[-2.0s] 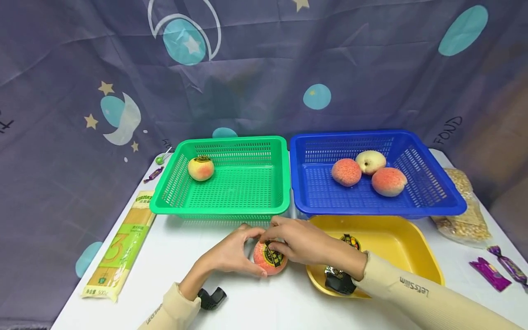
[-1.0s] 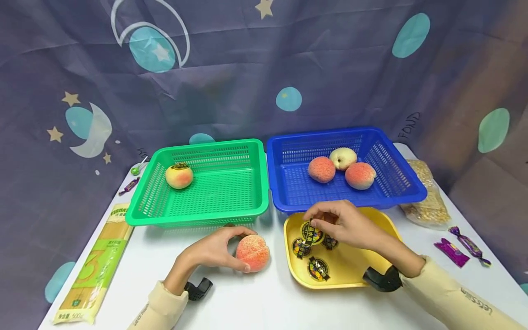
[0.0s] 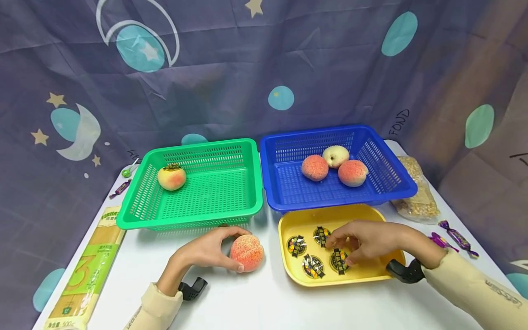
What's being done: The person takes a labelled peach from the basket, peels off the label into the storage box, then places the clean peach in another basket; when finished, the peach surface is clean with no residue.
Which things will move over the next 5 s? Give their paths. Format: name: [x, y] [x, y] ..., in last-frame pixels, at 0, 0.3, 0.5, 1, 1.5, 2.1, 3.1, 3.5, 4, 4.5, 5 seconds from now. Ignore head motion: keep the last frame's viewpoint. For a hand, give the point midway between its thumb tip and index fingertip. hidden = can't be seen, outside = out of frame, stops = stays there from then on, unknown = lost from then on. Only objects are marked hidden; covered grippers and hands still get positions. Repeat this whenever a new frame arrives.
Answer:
pink and cream peach: [247, 253] [247, 254] [248, 255] [254, 257] [301, 211] [324, 152] [331, 184] [331, 185] [328, 186] [318, 194] [318, 194]
left hand: [254, 254] [255, 254] [255, 256] [263, 258] [309, 209] [333, 152] [339, 183] [336, 180] [334, 177] [321, 170] [257, 175]
right hand: [343, 259] [347, 259] [348, 250] [383, 177] [387, 169] [389, 172] unknown

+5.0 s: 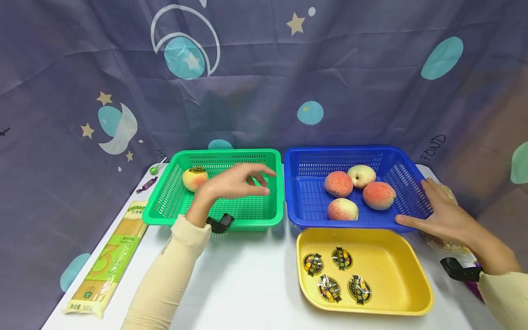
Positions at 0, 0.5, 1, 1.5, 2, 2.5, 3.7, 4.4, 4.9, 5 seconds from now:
left hand: [280, 185] [192, 187] [172, 196] [172, 197] stops
right hand: [421, 197] [421, 197] [420, 192] [380, 183] [320, 175] [262, 167] [220, 169] [212, 171] [204, 173] [203, 174]

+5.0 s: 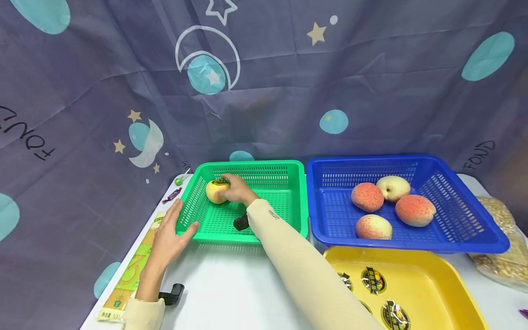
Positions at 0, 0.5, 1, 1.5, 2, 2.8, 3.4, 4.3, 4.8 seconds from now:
yellow peach: [217, 192] [215, 196] [214, 200] [213, 194] [236, 194] [273, 246] [287, 284] [294, 288] [288, 287]
round black and gold label: [219, 182] [216, 190] [216, 193] [213, 187] [238, 187] [275, 240] [286, 277] [295, 284] [297, 287]
right hand: [225, 184] [219, 193] [219, 198] [217, 194] [239, 195] [277, 245] [290, 283] [290, 280] [297, 281]

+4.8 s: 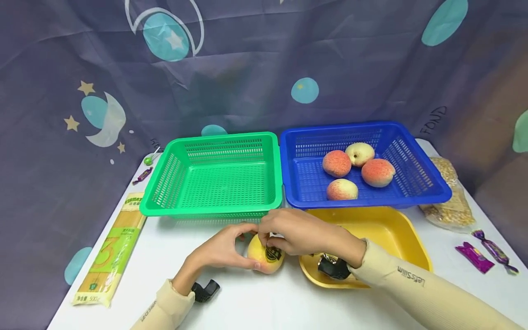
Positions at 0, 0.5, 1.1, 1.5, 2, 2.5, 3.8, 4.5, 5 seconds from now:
yellow peach: [266, 254] [261, 251] [262, 252] [263, 252] [262, 252] [262, 251] [289, 204] [320, 169] [331, 170]
round black and gold label: [273, 252] [310, 236] [373, 243] stops
left hand: [271, 251] [266, 248] [268, 249] [268, 249] [268, 249] [266, 249] [293, 202] [330, 167] [338, 170]
right hand: [274, 248] [313, 227] [382, 243] [377, 245] [377, 242] [379, 241] [426, 178] [422, 174] [422, 174]

